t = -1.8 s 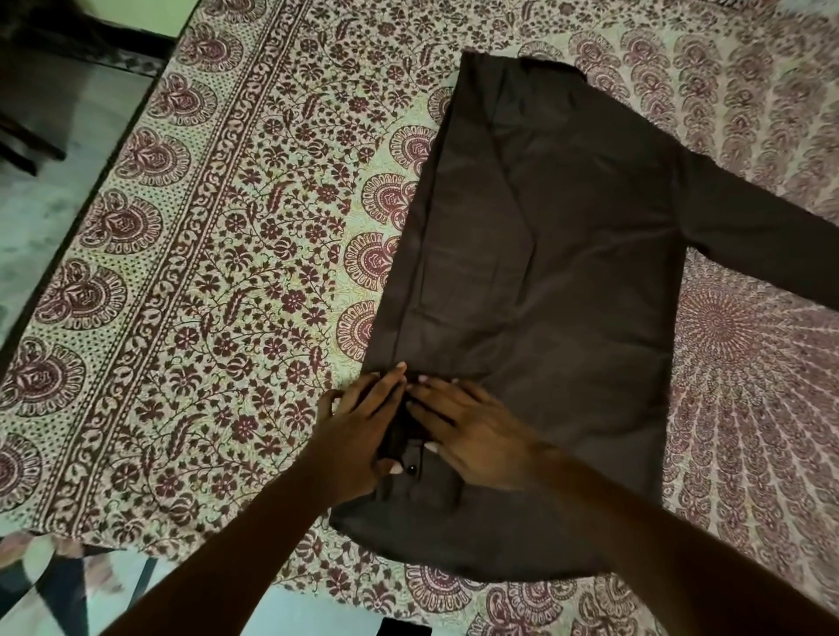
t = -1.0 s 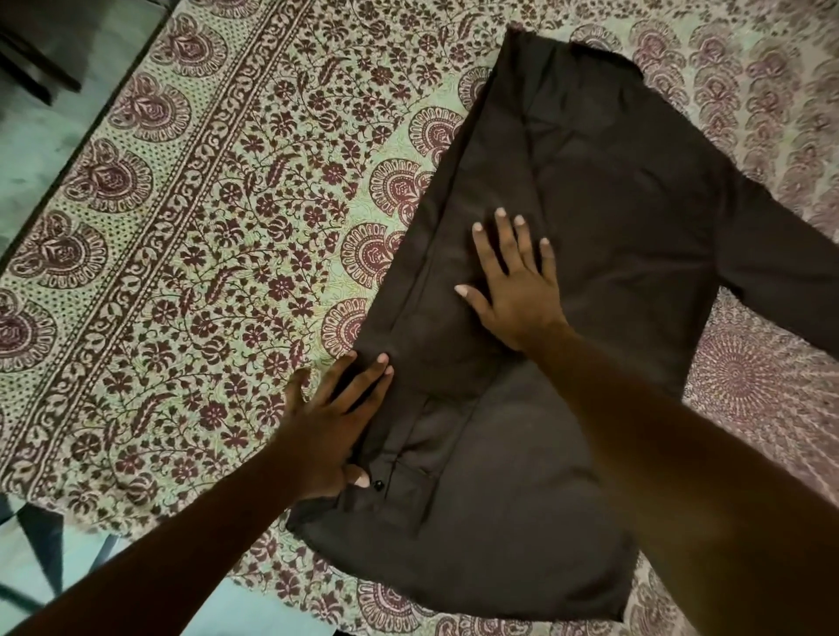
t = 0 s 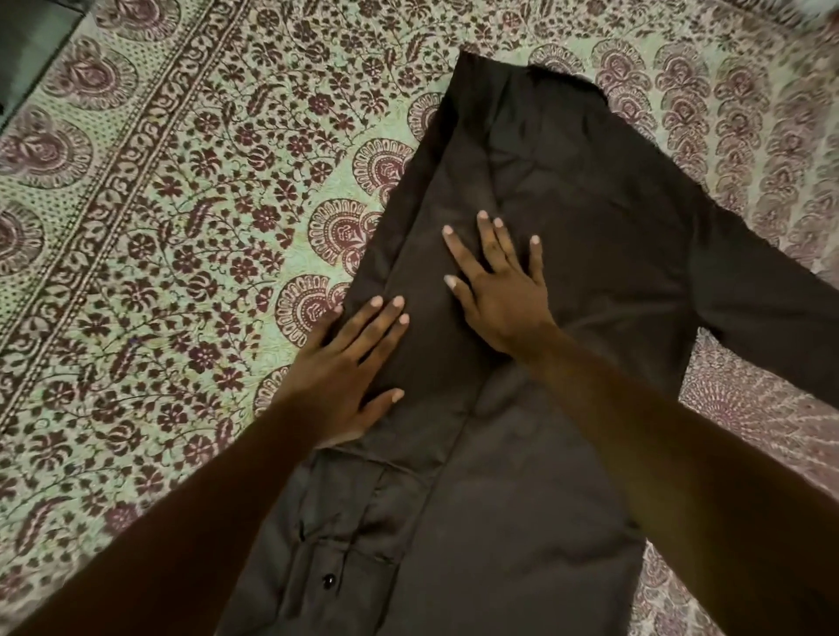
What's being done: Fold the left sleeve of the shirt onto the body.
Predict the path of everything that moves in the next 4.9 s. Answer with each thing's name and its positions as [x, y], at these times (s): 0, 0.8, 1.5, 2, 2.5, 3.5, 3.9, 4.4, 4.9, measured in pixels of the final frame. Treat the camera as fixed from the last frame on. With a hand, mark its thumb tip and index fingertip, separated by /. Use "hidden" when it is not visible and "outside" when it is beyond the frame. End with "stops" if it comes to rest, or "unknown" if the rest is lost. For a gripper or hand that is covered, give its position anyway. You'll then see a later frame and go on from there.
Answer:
dark brown long-sleeved shirt: [511, 374] [511, 374] [511, 374] [511, 374] [511, 374] [536, 273] [572, 282] [509, 323] [486, 374]
left hand: [396, 386]/[395, 314] [393, 386]/[392, 312] [397, 389]/[394, 312] [385, 423]/[385, 373] [372, 536]/[391, 420] [773, 472]/[834, 386] [783, 478]/[836, 391] [828, 384]/[802, 360] [564, 330]/[584, 315]
right hand: [452, 278]/[456, 231] [447, 99]/[483, 63] [407, 229]/[430, 174] [415, 392]/[427, 330] [418, 536]/[431, 461] outside outside [794, 446]/[826, 431] [735, 329]/[751, 326]

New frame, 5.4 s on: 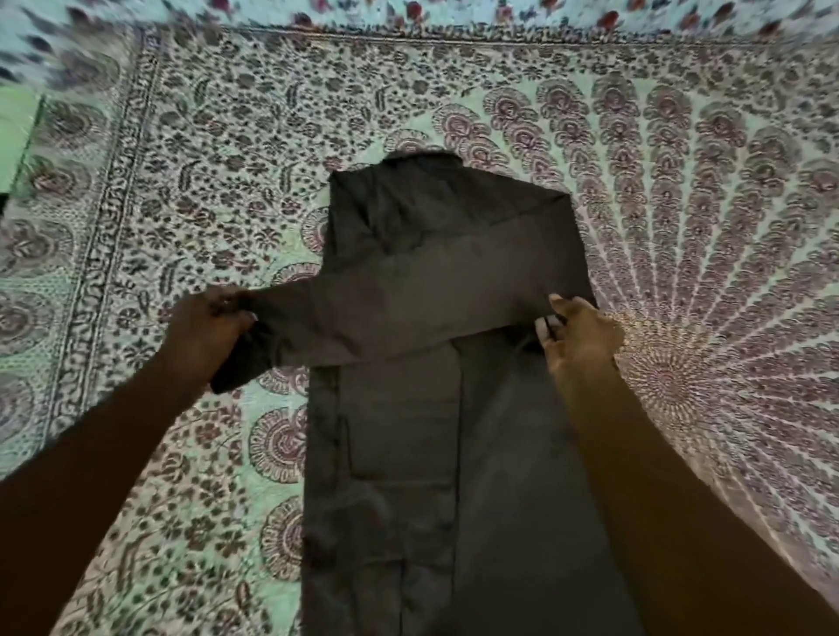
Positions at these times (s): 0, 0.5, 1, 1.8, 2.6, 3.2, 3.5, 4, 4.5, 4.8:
dark brown long-sleeved shirt: [452, 407] [446, 392] [442, 375] [430, 383] [420, 409] [418, 404] [415, 395] [415, 400] [406, 403] [406, 403]
left hand: [248, 323]/[249, 300] [219, 232]/[195, 204] [335, 269]/[324, 230] [410, 292]/[384, 250] [526, 550]/[512, 513] outside outside outside outside/[535, 557] outside/[532, 545]
right hand: [555, 303]/[566, 294] [475, 290]/[487, 284] [472, 295]/[483, 287] [502, 351]/[530, 327] [551, 502]/[563, 468] outside outside/[603, 625] outside/[549, 563] [549, 501]/[534, 436] [559, 482]/[528, 418]

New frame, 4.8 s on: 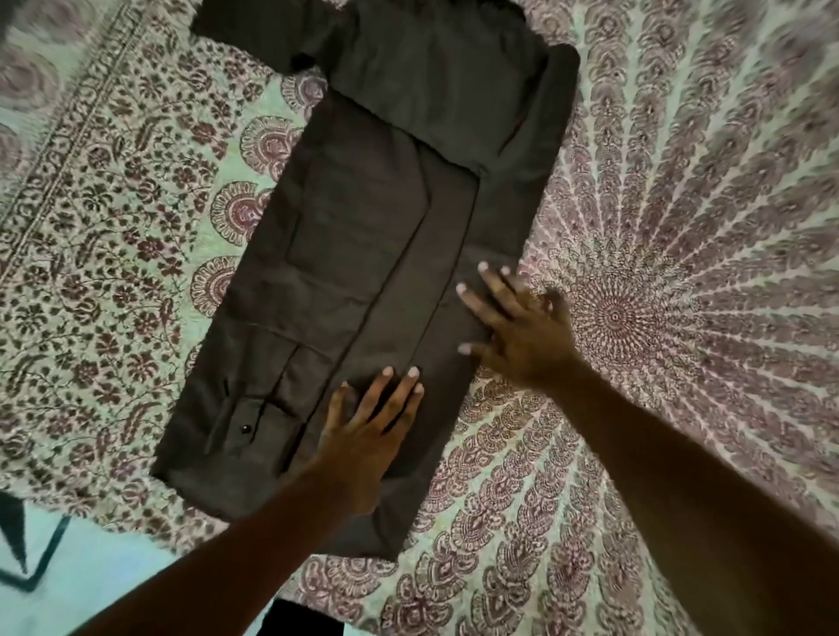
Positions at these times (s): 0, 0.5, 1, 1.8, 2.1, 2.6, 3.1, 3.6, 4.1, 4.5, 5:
dark brown long-sleeved shirt: [387, 262] [387, 262] [387, 262] [377, 247] [377, 250] stops
left hand: [375, 478]/[413, 379] [465, 332]/[460, 278] [480, 271]/[477, 212] [475, 273]/[473, 210] [474, 272]/[472, 210] [473, 273]/[471, 212] [471, 274]/[472, 212] [470, 263]/[474, 212] [386, 449]/[405, 389] [369, 508]/[390, 408] [373, 504]/[390, 405]
right hand: [462, 342]/[466, 284] [504, 261]/[502, 221] [524, 167]/[540, 129] [501, 91]/[510, 50] [504, 74]/[498, 64] [516, 164]/[530, 129] [517, 157]/[542, 110] [499, 255]/[520, 219] [425, 440]/[454, 392] [412, 471]/[432, 415] [403, 503]/[423, 439]

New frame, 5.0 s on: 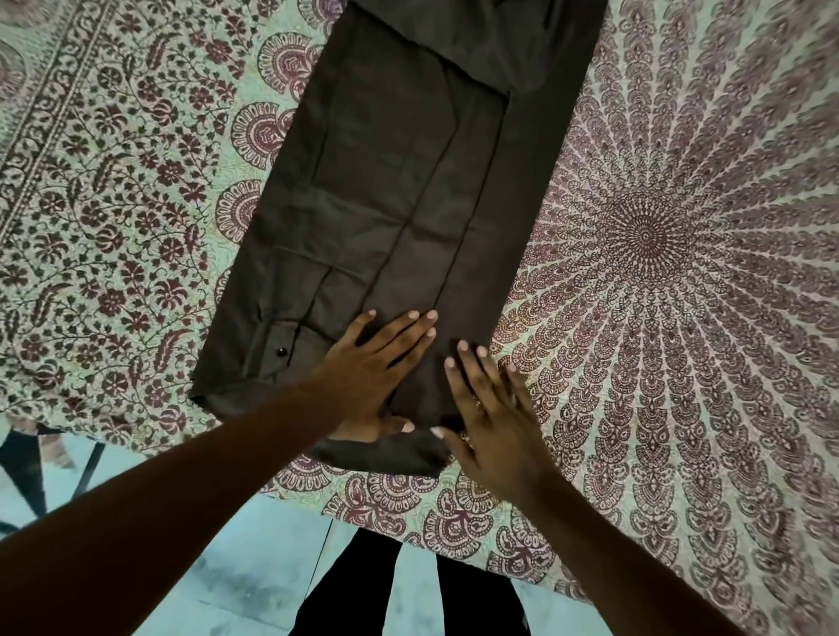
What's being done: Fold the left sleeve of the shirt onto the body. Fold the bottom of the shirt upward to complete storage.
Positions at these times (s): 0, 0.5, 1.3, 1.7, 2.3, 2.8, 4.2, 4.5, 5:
dark brown long-sleeved shirt: [400, 190] [400, 190] [400, 190] [400, 190] [400, 190] [445, 175] [412, 210] [413, 201] [415, 199]
left hand: [412, 422]/[426, 326] [403, 429]/[438, 307] [480, 303]/[499, 164] [480, 299]/[503, 163] outside outside [368, 352]/[386, 355] [367, 370]/[362, 350] [360, 376]/[343, 370]
right hand: [443, 420]/[459, 359] [482, 299]/[483, 247] [558, 64]/[582, 15] [509, 82]/[526, 29] [430, 49]/[441, 36] [435, 58]/[444, 43] [459, 348]/[486, 325] [449, 351]/[485, 327] [423, 375]/[456, 327]

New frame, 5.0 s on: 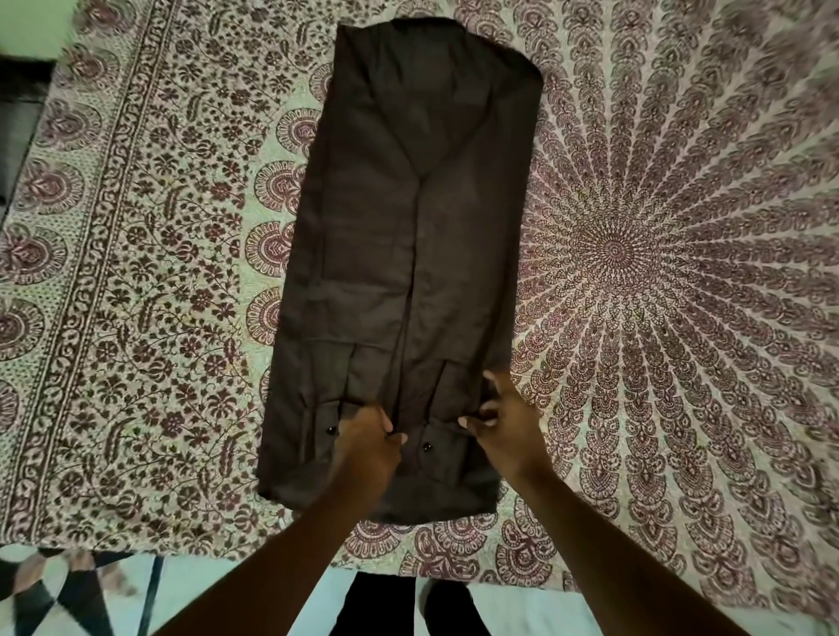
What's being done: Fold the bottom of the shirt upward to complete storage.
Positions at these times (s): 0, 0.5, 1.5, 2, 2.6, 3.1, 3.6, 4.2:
dark brown long-sleeved shirt: [406, 262] [406, 268] [409, 246] stops
left hand: [403, 436]/[388, 435] [421, 330]/[398, 324] [468, 158]/[447, 146] [455, 149]/[442, 161] [445, 155]/[435, 176] [445, 158]/[435, 176] [450, 151]/[434, 173] [471, 102]/[458, 105]
right hand: [459, 421]/[476, 371] [483, 340]/[505, 315] [507, 152]/[520, 144] [496, 57]/[509, 56] [531, 49]/[530, 48] [512, 52]/[524, 49] [521, 50]/[531, 44] [528, 96]/[522, 97]

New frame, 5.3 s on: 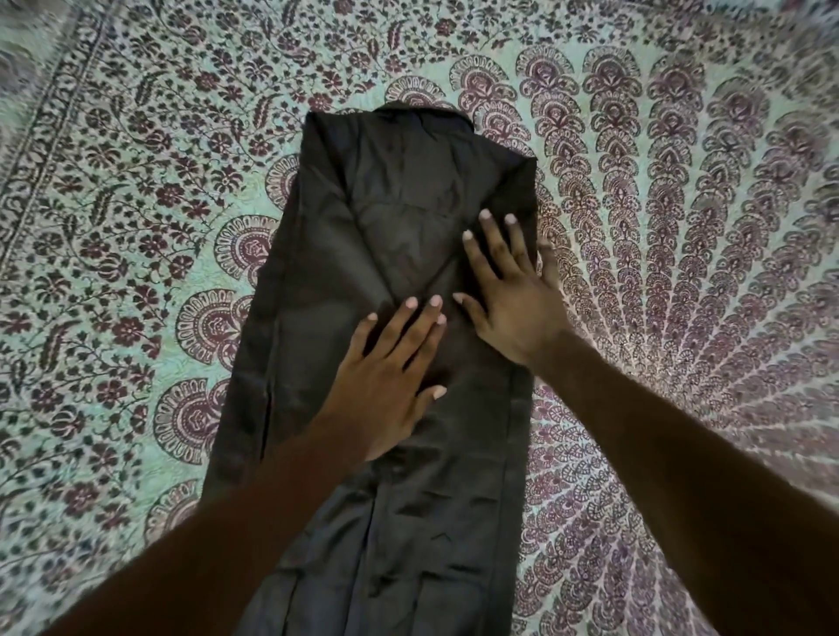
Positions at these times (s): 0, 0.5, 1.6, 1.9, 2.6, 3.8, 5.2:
dark brown long-sleeved shirt: [387, 380] [387, 380] [387, 380] [387, 380] [390, 384] [389, 335] [383, 320]
left hand: [439, 381]/[433, 316] [385, 532]/[399, 445] outside/[243, 630] outside [210, 569]/[234, 564] [342, 424]/[333, 345] [232, 464]/[240, 439]
right hand: [462, 290]/[476, 235] [428, 491]/[442, 430] outside outside [510, 624]/[457, 628] [370, 422]/[388, 366] [518, 506]/[516, 475]

